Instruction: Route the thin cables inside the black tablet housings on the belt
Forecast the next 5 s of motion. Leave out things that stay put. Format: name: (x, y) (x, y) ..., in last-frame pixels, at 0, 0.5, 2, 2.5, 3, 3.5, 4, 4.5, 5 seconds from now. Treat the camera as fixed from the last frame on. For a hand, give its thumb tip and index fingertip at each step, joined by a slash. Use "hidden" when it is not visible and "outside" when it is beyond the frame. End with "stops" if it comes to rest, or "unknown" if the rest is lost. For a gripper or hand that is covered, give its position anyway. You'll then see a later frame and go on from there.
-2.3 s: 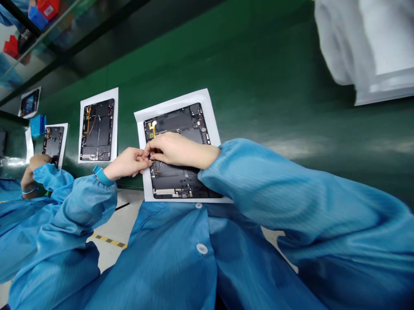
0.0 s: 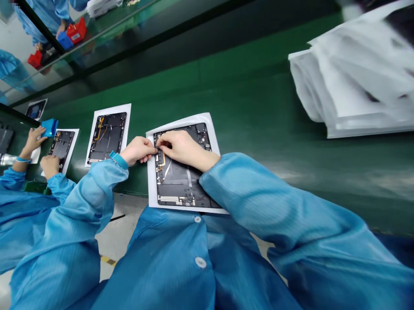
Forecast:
black tablet housing on white sheet: (185, 168) (186, 168) (186, 174) (160, 153) (102, 139) stops
black tablet housing on white sheet: hidden hidden (321, 4) (321, 4) (321, 4) (321, 4) (321, 4) (255, 10) (234, 21)
left hand: (157, 154)/(152, 154) (155, 150)/(157, 150) (162, 197)/(164, 216) (128, 174)/(128, 185) (84, 154)/(80, 162) (89, 160)/(87, 165) (176, 139)/(170, 145) (178, 135)/(174, 144) (174, 134)/(171, 142)
right hand: (163, 148)/(157, 150) (172, 148)/(167, 151) (187, 134)/(179, 136) (190, 130)/(181, 129) (182, 136)/(174, 136) (182, 137)/(174, 138) (186, 133)/(178, 134) (231, 60)/(229, 50) (270, 20)/(294, 11)

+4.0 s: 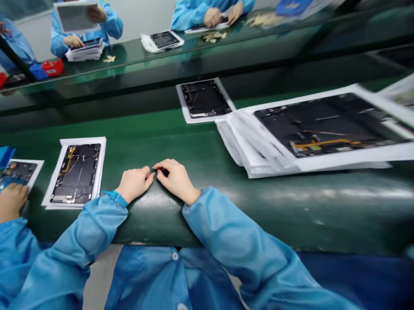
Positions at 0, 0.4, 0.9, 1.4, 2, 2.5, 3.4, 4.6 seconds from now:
black tablet housing on white sheet: (206, 98) (194, 95) (182, 95) (161, 101) (167, 209) (179, 216) (174, 215) (178, 216)
left hand: (151, 176)/(145, 182) (152, 173)/(149, 180) (148, 171)/(146, 178) (140, 157)/(141, 161) (146, 233)/(148, 226) (136, 190)/(131, 190) (118, 197)/(118, 199) (127, 192)/(128, 191)
right hand: (159, 172)/(152, 171) (185, 119)/(182, 112) (203, 99)/(214, 98) (171, 110)/(170, 115) (196, 216)/(203, 222) (167, 163)/(161, 158) (131, 176)/(132, 170) (137, 187)/(133, 189)

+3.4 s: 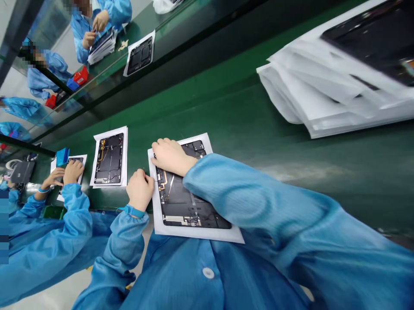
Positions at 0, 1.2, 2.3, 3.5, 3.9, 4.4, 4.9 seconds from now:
left hand: (145, 177)/(146, 179) (152, 172)/(154, 171) unknown
right hand: (154, 157)/(155, 152) (160, 166)/(156, 169) (161, 164)/(156, 166) (177, 165)/(178, 169) (180, 165)/(178, 168) (175, 165)/(169, 165) (168, 183)/(165, 186)

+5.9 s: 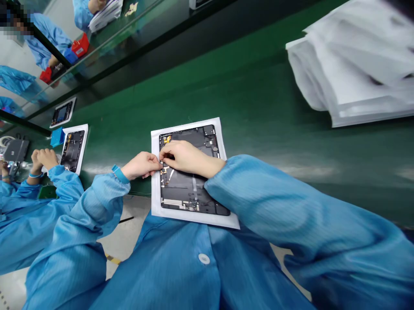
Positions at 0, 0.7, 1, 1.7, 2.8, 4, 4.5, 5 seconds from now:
black tablet housing on white sheet: (192, 171) (192, 172) (192, 172) (194, 173) (193, 173) (108, 140) (99, 145) (99, 145)
black tablet housing on white sheet: hidden hidden hidden hidden outside outside outside (257, 25)
left hand: (161, 168)/(156, 170) (162, 163)/(156, 164) (163, 160)/(156, 160) (163, 154)/(158, 156) (167, 149)/(165, 148) (97, 142)/(91, 146) (185, 127)/(180, 134) (193, 134)/(192, 138)
right hand: (165, 159)/(160, 162) (166, 149)/(161, 152) (167, 149)/(162, 151) (174, 150)/(177, 156) (181, 150)/(181, 153) (194, 125)/(189, 123) (204, 103)/(202, 96) (231, 66)/(244, 65)

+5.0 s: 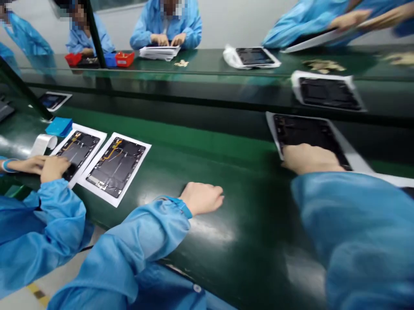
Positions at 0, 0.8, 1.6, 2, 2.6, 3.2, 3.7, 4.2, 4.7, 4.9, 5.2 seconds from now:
black tablet housing on white sheet: (309, 139) (286, 259) outside (300, 301) (306, 299) (310, 300) (310, 304) (294, 292) (285, 287) (284, 286) (289, 294)
left hand: (223, 198)/(215, 199) (212, 236)/(197, 230) (168, 214)/(162, 212) (165, 215)/(174, 212) (177, 206)/(173, 206) (179, 207)/(173, 205) (181, 206)/(175, 205) (180, 201)/(183, 207) (191, 206)/(191, 209) (195, 207)/(194, 209) (194, 203)/(194, 202)
right hand: (263, 152)/(275, 158) (208, 258)/(209, 248) (199, 196)/(195, 190) (191, 195)/(185, 194) (186, 201)/(181, 203) (185, 201)/(179, 202) (196, 207)/(188, 208) (205, 212)/(199, 213) (206, 214)/(203, 217) (207, 213)/(203, 215) (219, 206)/(207, 203)

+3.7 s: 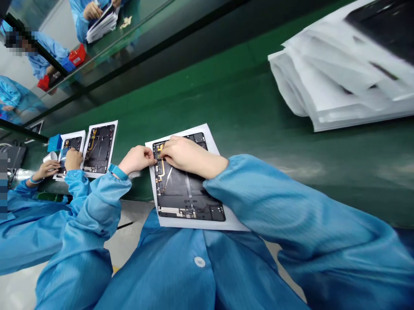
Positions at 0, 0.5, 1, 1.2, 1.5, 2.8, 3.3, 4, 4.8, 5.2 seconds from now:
left hand: (156, 162)/(150, 164) (154, 159)/(157, 162) (164, 158)/(164, 160) (167, 157)/(167, 159) (162, 154)/(164, 153) (158, 184)/(154, 186) (159, 177)/(153, 178) (158, 167)/(153, 169) (157, 160)/(153, 161) (156, 164)/(152, 168)
right hand: (165, 157)/(162, 160) (174, 157)/(173, 161) (176, 159)/(177, 162) (175, 157)/(176, 161) (182, 147)/(177, 150) (161, 168)/(158, 172) (160, 165)/(156, 168) (161, 156)/(156, 158) (168, 160)/(164, 162) (161, 158)/(157, 160)

